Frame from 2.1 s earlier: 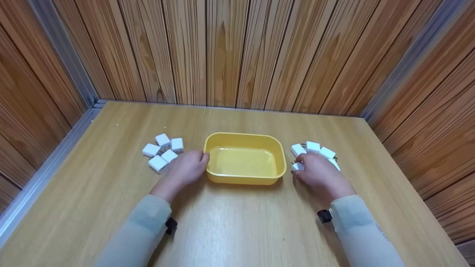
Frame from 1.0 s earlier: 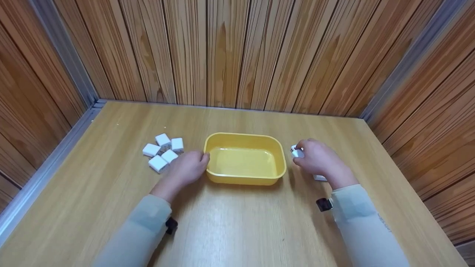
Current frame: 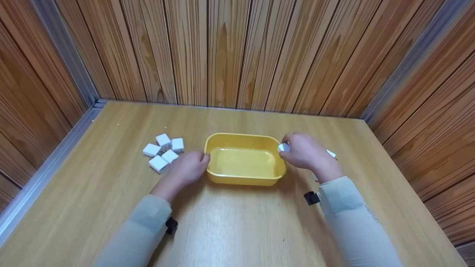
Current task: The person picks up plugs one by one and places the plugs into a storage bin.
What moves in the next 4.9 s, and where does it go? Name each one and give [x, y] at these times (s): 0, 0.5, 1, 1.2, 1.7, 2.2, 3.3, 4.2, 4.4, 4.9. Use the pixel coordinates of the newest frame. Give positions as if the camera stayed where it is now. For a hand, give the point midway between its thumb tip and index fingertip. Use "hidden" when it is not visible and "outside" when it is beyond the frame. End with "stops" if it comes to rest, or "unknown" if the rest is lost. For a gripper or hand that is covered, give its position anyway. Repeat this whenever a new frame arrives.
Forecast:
white plug adapter: [284, 148] [274, 149] [266, 152] [261, 153] [251, 159] [243, 162] [230, 165] [218, 166] stops
right hand: [285, 149] [277, 150] [268, 153] [263, 155] [253, 161] [245, 165] [233, 169] [222, 168] stops

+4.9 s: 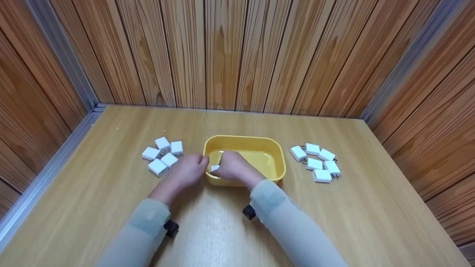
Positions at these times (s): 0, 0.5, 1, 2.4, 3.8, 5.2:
right hand: [219, 171] [220, 172] [224, 164] [255, 156] [291, 151] [315, 164]

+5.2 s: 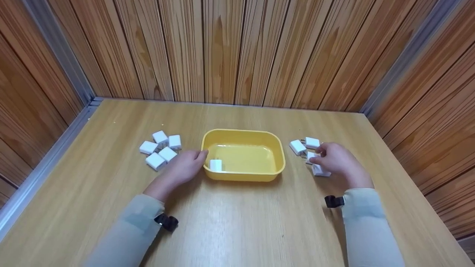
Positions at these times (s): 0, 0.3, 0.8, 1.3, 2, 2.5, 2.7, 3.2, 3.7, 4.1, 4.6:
white plug adapter: [321, 171] [321, 171] [321, 171] [320, 172] [320, 172] [320, 172] [320, 172] [320, 169] [318, 159] [312, 151] [300, 141]
right hand: [314, 158] [317, 164] [319, 171] [319, 173] [317, 174] [319, 174] [319, 174] [318, 172] [319, 164] [315, 152] [302, 141]

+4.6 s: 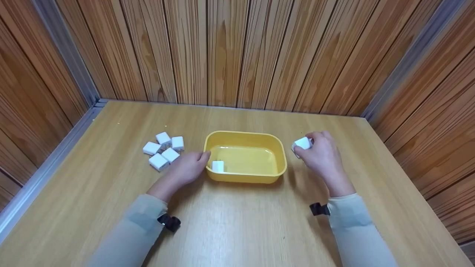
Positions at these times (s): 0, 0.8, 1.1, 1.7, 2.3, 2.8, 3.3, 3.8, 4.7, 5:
white plug adapter: [301, 144] [277, 145] [269, 147] [249, 150] [234, 153] [234, 156] [232, 161] [231, 164] stops
right hand: [304, 143] [277, 145] [270, 148] [250, 150] [234, 152] [232, 158] [231, 162] [231, 166] stops

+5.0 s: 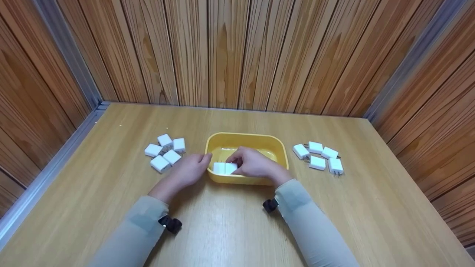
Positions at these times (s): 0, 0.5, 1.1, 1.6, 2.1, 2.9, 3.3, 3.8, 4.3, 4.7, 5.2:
right hand: [232, 170] [233, 170] [232, 170] [241, 152] [264, 135] [294, 131] [300, 134] [307, 138] [312, 143] stops

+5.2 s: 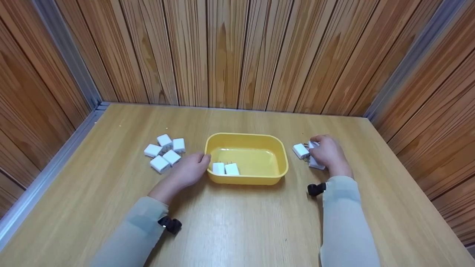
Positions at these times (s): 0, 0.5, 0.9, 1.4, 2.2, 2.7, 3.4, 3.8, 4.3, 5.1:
white plug adapter: [313, 145] [313, 145] [313, 145] [312, 146] [312, 143] [311, 140] [304, 134] [300, 132] [292, 131] [283, 132]
right hand: [314, 145] [314, 145] [314, 145] [314, 145] [314, 142] [313, 140] [306, 133] [301, 130] [294, 127] [284, 129]

